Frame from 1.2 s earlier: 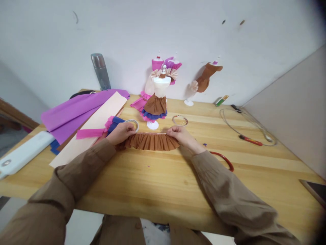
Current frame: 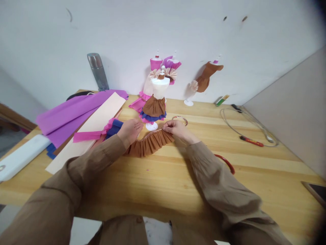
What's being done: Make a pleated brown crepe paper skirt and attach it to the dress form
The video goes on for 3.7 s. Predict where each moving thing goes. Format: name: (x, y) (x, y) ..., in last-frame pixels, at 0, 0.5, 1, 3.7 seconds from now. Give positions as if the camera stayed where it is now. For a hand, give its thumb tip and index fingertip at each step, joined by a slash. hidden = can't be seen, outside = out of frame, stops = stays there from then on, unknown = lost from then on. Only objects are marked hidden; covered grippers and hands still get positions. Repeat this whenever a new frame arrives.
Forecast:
right hand: (162, 129)/(164, 130) (157, 124)/(160, 127) (156, 121)/(158, 122) (167, 126)/(166, 121)

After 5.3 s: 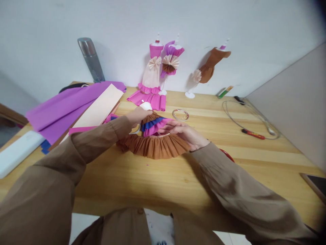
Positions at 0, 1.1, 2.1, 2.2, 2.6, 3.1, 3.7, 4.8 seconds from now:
pleated brown crepe paper strip: (154, 146) (153, 148) (157, 158) (157, 157) (161, 169) (169, 174) (167, 177) (164, 180)
thin white tape roll: (133, 129) (130, 129) (115, 138) (114, 139) (110, 144) (119, 154) (123, 152) hidden
left hand: (154, 114)/(154, 113) (120, 130)/(125, 135) unknown
right hand: (171, 134)/(164, 122) (171, 137)/(162, 125) (175, 148)/(164, 132) (175, 148)/(164, 133) (179, 155)/(170, 146) (185, 157)/(177, 151) (188, 163)/(181, 159) (189, 165)/(186, 165)

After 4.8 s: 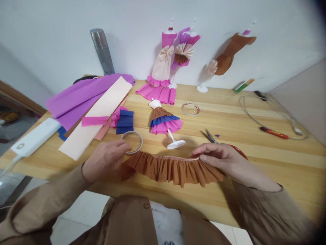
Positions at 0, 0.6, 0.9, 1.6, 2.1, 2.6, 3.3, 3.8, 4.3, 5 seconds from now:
pleated brown crepe paper strip: (169, 169) (166, 170) (168, 173) (171, 167) (176, 166) (177, 166) (176, 163) (176, 163) (176, 160) (177, 163)
right hand: (197, 157)/(193, 157) (193, 162)/(199, 166) (198, 164)/(203, 168) (202, 156)/(206, 159) (202, 152)/(206, 155) (208, 149)/(203, 152) (205, 160)/(201, 163) (205, 167)/(203, 165) unknown

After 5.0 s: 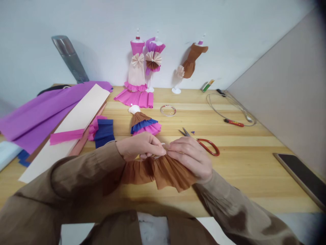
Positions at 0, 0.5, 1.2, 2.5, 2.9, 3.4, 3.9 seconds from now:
pleated brown crepe paper strip: (155, 171) (155, 166) (151, 159) (146, 156) stops
left hand: (167, 155)/(155, 159) (151, 136)/(154, 127) (150, 124)/(148, 125) (146, 121)/(147, 123) (145, 126)/(145, 122) (139, 150)/(136, 156) (140, 148)/(139, 153)
right hand: (175, 158)/(166, 156) (177, 152)/(165, 150) (165, 134)/(165, 130) (161, 134)/(156, 133) (161, 135)/(156, 131) stops

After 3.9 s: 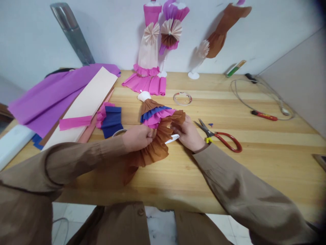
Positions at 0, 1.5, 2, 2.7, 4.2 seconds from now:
pleated brown crepe paper strip: (155, 146) (157, 144) (154, 139) (155, 135) (154, 134)
left hand: (150, 138)/(148, 143) (152, 136)/(152, 138) (148, 129)/(151, 130) (148, 125)/(153, 120) (153, 121)/(145, 123)

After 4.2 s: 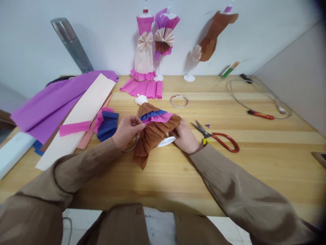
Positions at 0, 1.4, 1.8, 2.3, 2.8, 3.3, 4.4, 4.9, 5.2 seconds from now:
pleated brown crepe paper strip: (151, 137) (151, 137) (151, 137) (156, 137) (154, 136) (152, 137) (154, 138) (160, 133) (159, 133)
left hand: (150, 125)/(141, 127) (145, 125)/(137, 127) (142, 127)/(136, 129) (158, 122)/(159, 124) (169, 114)/(167, 112) (168, 121)/(166, 116) (168, 122)/(163, 124) (161, 132)/(168, 128) (160, 138)/(168, 128)
right hand: (168, 130)/(163, 120) (169, 130)/(163, 118) (168, 130)/(163, 118) (168, 127)/(164, 117) (168, 121)/(166, 116) (168, 120)/(166, 117) (168, 122)/(168, 122) (172, 126)/(167, 122) (170, 125)/(170, 125)

